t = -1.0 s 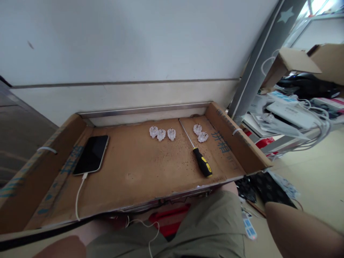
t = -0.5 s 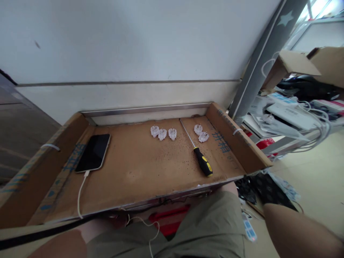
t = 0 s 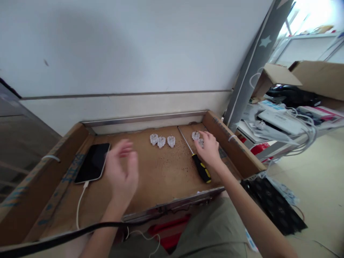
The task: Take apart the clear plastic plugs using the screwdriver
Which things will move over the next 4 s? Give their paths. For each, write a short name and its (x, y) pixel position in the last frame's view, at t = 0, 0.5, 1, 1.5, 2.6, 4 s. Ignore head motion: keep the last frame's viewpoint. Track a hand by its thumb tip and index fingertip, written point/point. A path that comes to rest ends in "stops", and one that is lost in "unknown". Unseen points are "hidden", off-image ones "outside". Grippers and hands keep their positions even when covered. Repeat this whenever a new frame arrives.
black and yellow screwdriver: (197, 162) (197, 162) (198, 162) (223, 132) (230, 147) (192, 111)
clear plastic plug with white insert: (196, 136) (191, 141) (181, 165) (177, 162) stops
right hand: (197, 140)/(202, 133) (186, 143)/(188, 136) (201, 175)/(202, 162) (234, 117)/(230, 120) (281, 125)/(240, 143) (185, 98)/(190, 98)

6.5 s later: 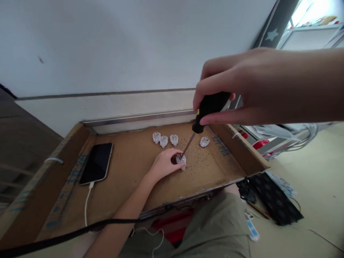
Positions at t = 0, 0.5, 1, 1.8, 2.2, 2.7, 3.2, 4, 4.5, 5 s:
black and yellow screwdriver: (202, 117) (202, 114) (202, 115) (208, 112) (207, 113) (211, 116) (211, 118) hidden (216, 121) hidden
left hand: (185, 165)/(183, 155) (184, 165)/(183, 155) (184, 165)/(182, 155) (184, 164)/(182, 155) (184, 164)/(183, 155) (184, 164)/(183, 155) (184, 164)/(183, 154) (183, 163)/(182, 154) (183, 164)/(182, 154) (179, 156)/(179, 151)
right hand: (207, 125)/(197, 115) (211, 120)/(195, 94) (211, 117)/(190, 105) (212, 119)/(197, 113) (213, 116)/(194, 101) (218, 120)/(195, 115) (220, 121)/(198, 118) (232, 120)/(208, 113) (228, 121)/(204, 119) (235, 114)/(206, 101)

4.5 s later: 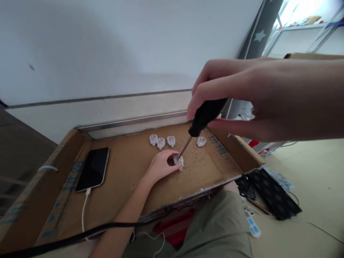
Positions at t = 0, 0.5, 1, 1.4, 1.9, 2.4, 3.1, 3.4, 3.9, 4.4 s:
black and yellow screwdriver: (199, 121) hidden (240, 118) (217, 170) (203, 163) stops
clear plastic plug with white insert: (179, 162) (179, 162) (179, 162) (179, 162) (179, 162) (178, 161) (173, 152) (171, 152) (169, 152) (175, 160)
left hand: (181, 164)/(179, 154) (177, 156)/(176, 152) (169, 151)/(170, 147) (166, 149)/(167, 146) (166, 150)/(167, 148) (166, 155)/(169, 148) (172, 162)/(171, 148) (173, 161)/(170, 148) (172, 160)/(168, 147) (171, 154)/(169, 146)
right hand: (218, 120)/(194, 119) (219, 113)/(194, 102) (255, 128)/(247, 108) (220, 181)/(223, 173) (204, 166)/(202, 161) (181, 163)/(180, 152) (169, 152)/(172, 146) (170, 152)/(173, 146) (175, 147)/(178, 143) (175, 146)/(177, 143)

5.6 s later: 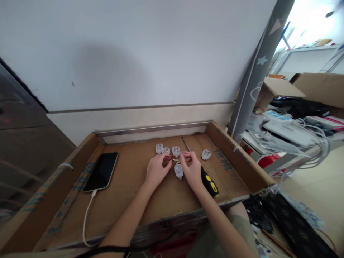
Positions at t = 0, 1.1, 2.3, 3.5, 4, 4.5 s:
black and yellow screwdriver: (205, 176) (207, 175) (264, 176) (224, 129) (224, 124) (214, 122)
left hand: (170, 161)/(171, 158) (183, 167)/(184, 163) (190, 170)/(190, 169) stops
right hand: (182, 156)/(183, 155) (213, 183)/(215, 175) (286, 169)/(278, 178) (226, 102)/(230, 115) (225, 98)/(227, 112) (204, 111)/(208, 100)

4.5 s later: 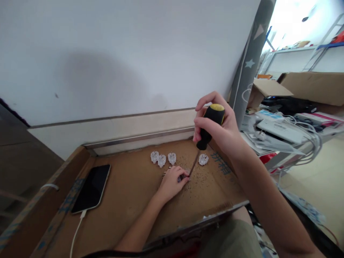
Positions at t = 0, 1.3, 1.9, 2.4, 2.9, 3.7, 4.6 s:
black and yellow screwdriver: (206, 135) (208, 142) (192, 136) (199, 136) (198, 144) (200, 145) (200, 139)
right hand: (195, 121)/(198, 110) (203, 121)/(204, 121) (192, 128)/(180, 115) (195, 134)/(198, 122) (193, 142)/(196, 131) (194, 141)/(198, 132) (193, 144)/(198, 128)

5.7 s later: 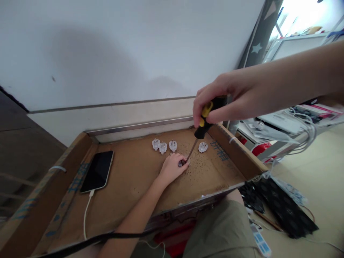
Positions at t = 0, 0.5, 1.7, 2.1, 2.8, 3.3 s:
black and yellow screwdriver: (203, 125) (199, 121) (210, 122) stops
right hand: (196, 123)/(203, 118) (194, 116)/(194, 111) (216, 123)/(206, 113) (219, 120)/(213, 112) (212, 125)/(208, 119) (212, 121)/(208, 114)

